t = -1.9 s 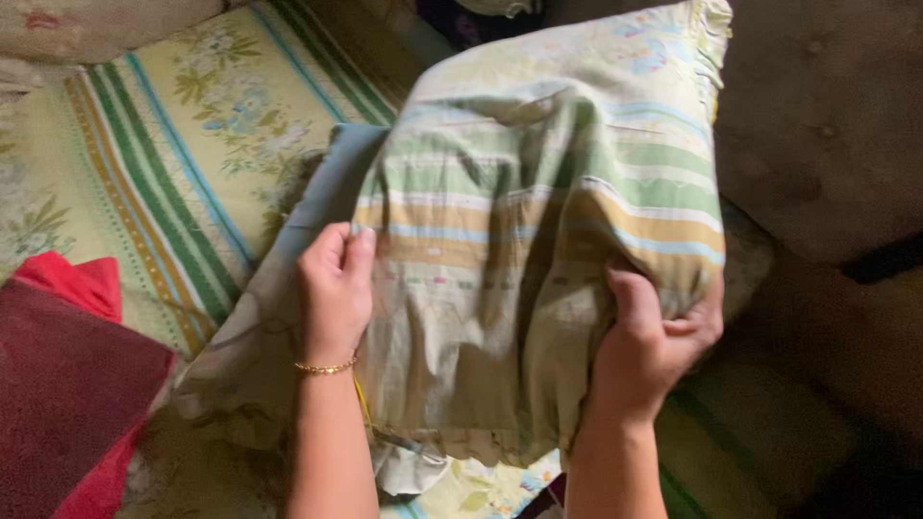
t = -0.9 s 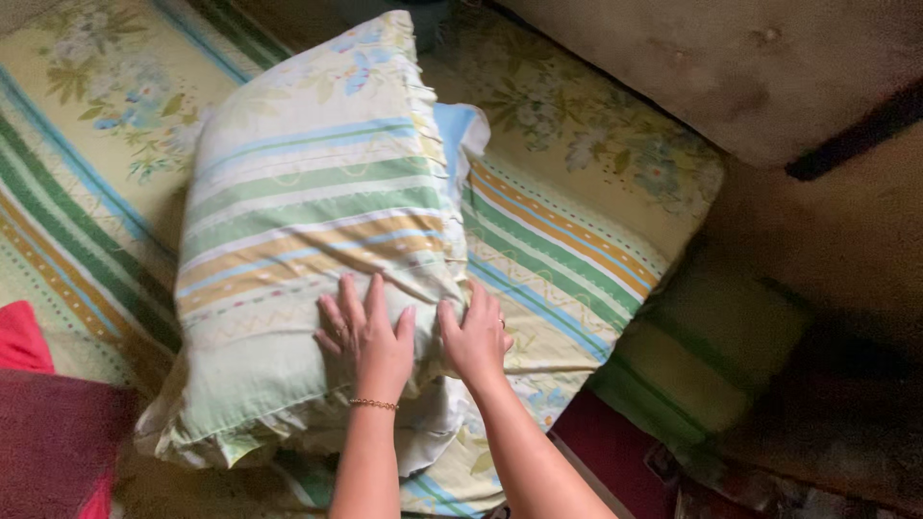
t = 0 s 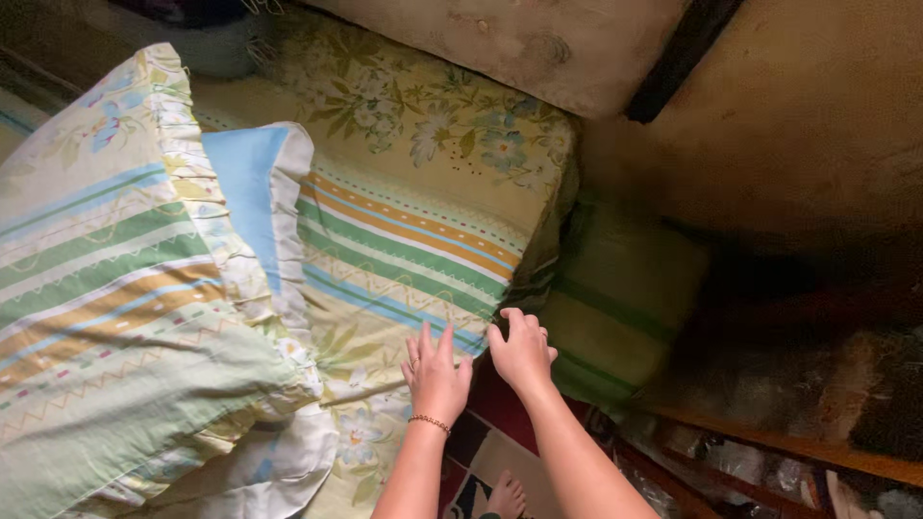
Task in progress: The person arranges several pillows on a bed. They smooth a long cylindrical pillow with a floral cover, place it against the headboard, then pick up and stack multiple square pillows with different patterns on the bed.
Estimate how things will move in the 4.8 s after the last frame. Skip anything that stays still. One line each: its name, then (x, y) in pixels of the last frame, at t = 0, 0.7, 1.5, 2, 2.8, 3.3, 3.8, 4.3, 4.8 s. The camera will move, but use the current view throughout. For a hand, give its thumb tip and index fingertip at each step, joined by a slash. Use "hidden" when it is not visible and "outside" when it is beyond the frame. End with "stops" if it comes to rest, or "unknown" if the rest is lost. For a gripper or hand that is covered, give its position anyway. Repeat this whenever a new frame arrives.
green striped ruffled pillow: (620, 303) (620, 303) (620, 303) (620, 303) (620, 303) (620, 303) (620, 303) (624, 320) (624, 278)
left hand: (469, 361)/(448, 325) (516, 250)/(501, 226) (538, 186)/(529, 162) (543, 174)/(544, 169) (550, 231)/(548, 233) (577, 293)/(566, 282) (586, 328)/(557, 320) (587, 316)/(574, 323) (661, 248)/(651, 258)
right hand: (490, 329)/(507, 313) (538, 228)/(546, 224) (555, 129)/(566, 128) (569, 129)/(572, 128) (547, 205)/(547, 205) (607, 295)/(606, 300) (649, 337)/(656, 340) (611, 327)/(622, 324) (661, 272)/(663, 275)

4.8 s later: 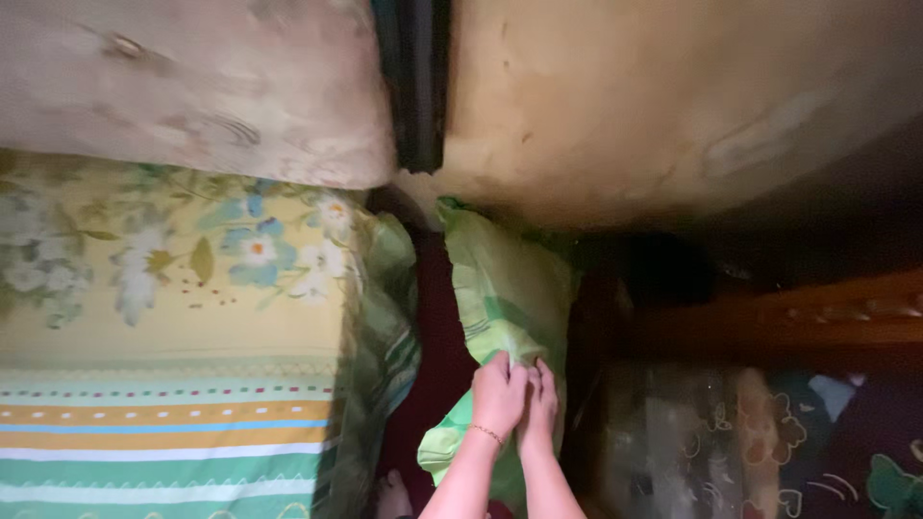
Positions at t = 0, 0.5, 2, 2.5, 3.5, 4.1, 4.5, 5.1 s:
green striped ruffled pillow: (505, 332) (372, 396) outside outside hidden hidden hidden hidden
left hand: (518, 364)/(511, 375) (467, 408)/(457, 429) outside outside unknown
right hand: (532, 372)/(537, 361) (497, 412)/(490, 383) outside outside unknown

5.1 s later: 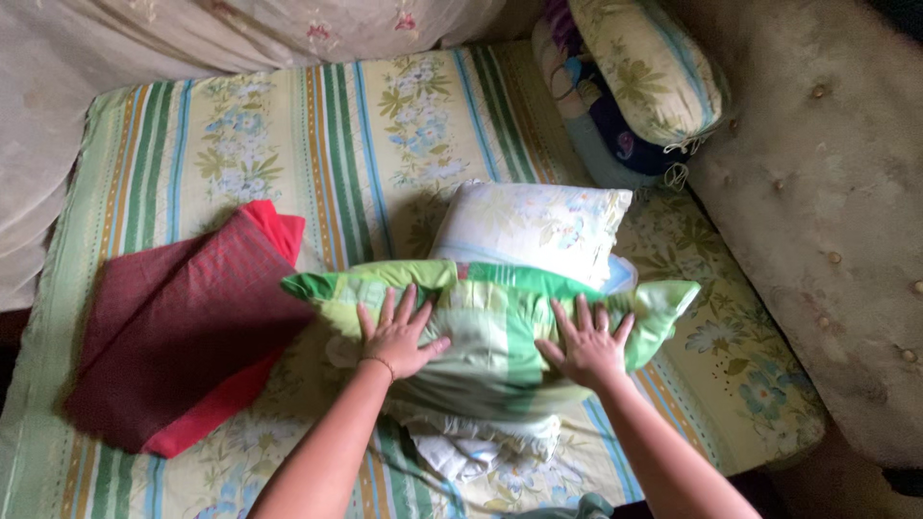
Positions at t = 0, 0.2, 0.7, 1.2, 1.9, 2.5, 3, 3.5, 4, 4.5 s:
green striped ruffled pillow: (487, 339) (496, 343) (498, 337) (495, 355) (486, 326) (475, 314) (484, 289) (504, 240) (478, 324) (472, 356)
left hand: (448, 342)/(428, 302) (464, 344)/(445, 298) (480, 327)/(465, 292) (446, 381)/(458, 371) (429, 247)/(426, 249) (453, 335)/(441, 292) (416, 337)/(418, 300) (401, 199)/(403, 169) (455, 344)/(451, 277) (445, 368)/(420, 321)
right hand: (536, 342)/(553, 298) (541, 348)/(559, 310) (530, 357)/(550, 307) (560, 392)/(553, 350) (537, 289)/(541, 245) (530, 400)/(498, 363) (517, 327)/(520, 298) (562, 198)/(541, 162) (479, 334)/(477, 275) (512, 399)/(515, 324)

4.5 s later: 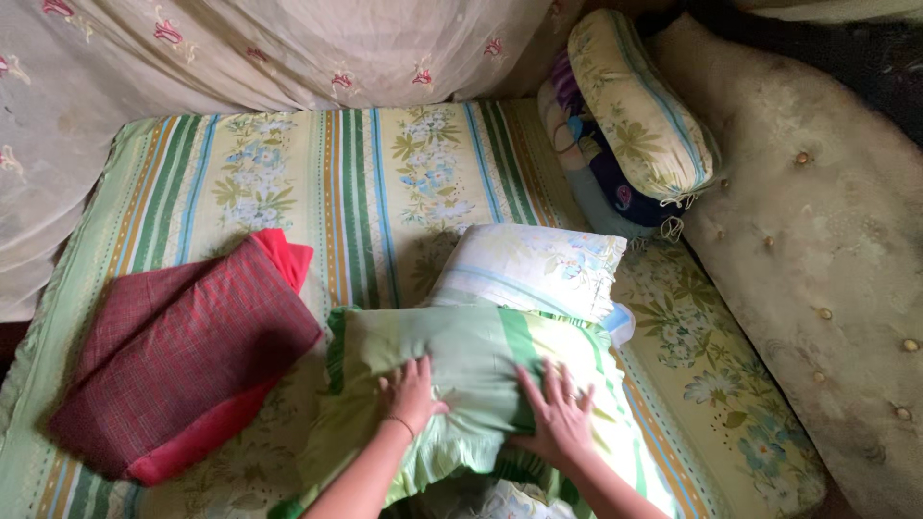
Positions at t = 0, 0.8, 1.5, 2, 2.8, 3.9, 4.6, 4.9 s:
green striped ruffled pillow: (476, 396) (476, 342) (469, 367) (477, 258) (456, 307) (484, 344) (522, 351) (505, 358)
left hand: (447, 406)/(425, 357) (447, 368)/(449, 352) (361, 333)/(384, 348) (339, 280)/(346, 272) (327, 313)/(301, 306) (408, 340)/(415, 328) (409, 294)/(416, 282) (437, 310)/(423, 293)
right hand: (514, 443)/(520, 366) (532, 377)/(531, 358) (582, 347)/(574, 362) (642, 271)/(623, 275) (419, 312)/(433, 258) (551, 374)/(557, 323) (598, 294)/(597, 275) (572, 320)/(577, 288)

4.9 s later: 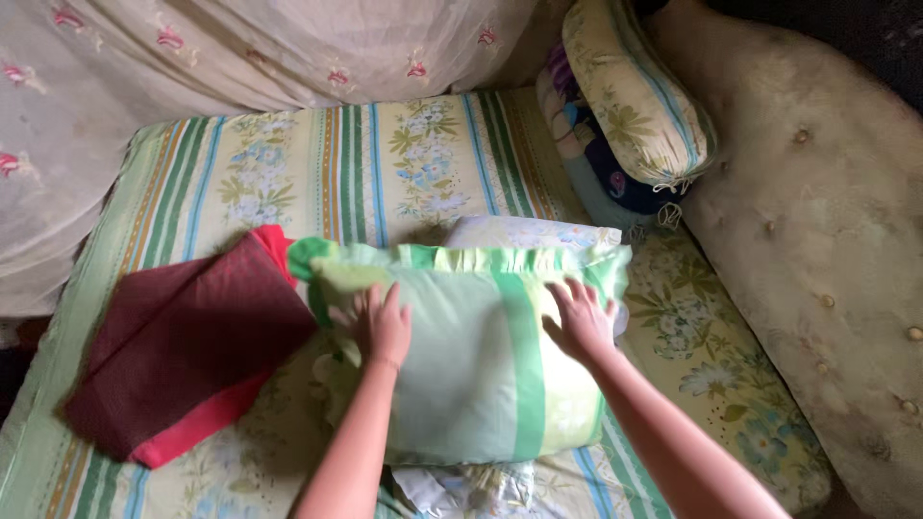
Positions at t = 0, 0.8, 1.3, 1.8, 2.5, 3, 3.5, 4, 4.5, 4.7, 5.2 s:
striped floral ruffled pillow: (531, 235) (531, 235) (531, 235) (531, 235) (531, 235) (531, 235) (531, 235) (531, 235) (499, 318) (499, 318) (491, 315)
green striped ruffled pillow: (469, 358) (445, 334) (444, 324) (591, 345) (742, 367) (732, 371) (714, 374) (693, 360) stops
left hand: (408, 306)/(395, 289) (406, 334)/(396, 339) (365, 301)/(358, 309) (516, 257)/(511, 257) (723, 271)/(714, 269) (700, 283)/(691, 280) (650, 345)/(649, 319) (616, 331)/(615, 308) (508, 312)/(504, 286) (459, 306)/(438, 283) (410, 303)/(400, 303)
right hand: (547, 320)/(554, 287) (546, 357)/(581, 338) (552, 356)/(576, 358) (687, 431)/(684, 432) (791, 485)/(778, 488) (782, 473)/(780, 487) (672, 412)/(696, 401) (615, 380)/(632, 370) (542, 364)/(555, 355) (544, 352)/(575, 355) (514, 341)/(518, 346)

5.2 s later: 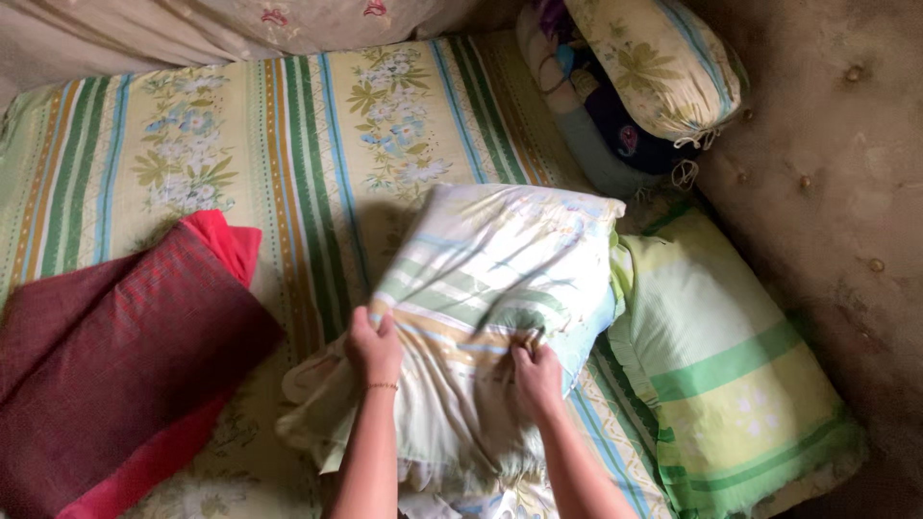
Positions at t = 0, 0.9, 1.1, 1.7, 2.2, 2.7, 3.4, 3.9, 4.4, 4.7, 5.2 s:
striped floral ruffled pillow: (483, 317) (258, 380) stops
blue and white patterned pillow: (588, 332) (482, 324) (490, 326) (501, 324) (488, 309) (371, 323) (386, 335) (362, 363) (403, 378) (414, 381) (412, 388)
left hand: (388, 318)/(374, 320) (403, 346)/(383, 329) (415, 316)/(380, 295) (425, 303)/(406, 312) (408, 286)/(398, 293) (284, 381)/(271, 396) (324, 424)/(317, 421) (338, 426)/(322, 405) (343, 361)/(313, 329) (377, 397)/(339, 357) (372, 454)/(353, 406)
right hand: (517, 347)/(520, 351) (533, 366)/(569, 363) (547, 373)/(547, 383) (552, 372)/(543, 377) (562, 349)/(549, 353) (485, 319)/(481, 300) (449, 280)/(443, 262) (425, 371)/(394, 339) (434, 451)/(417, 377) (443, 451)/(421, 384) (458, 451)/(427, 394)

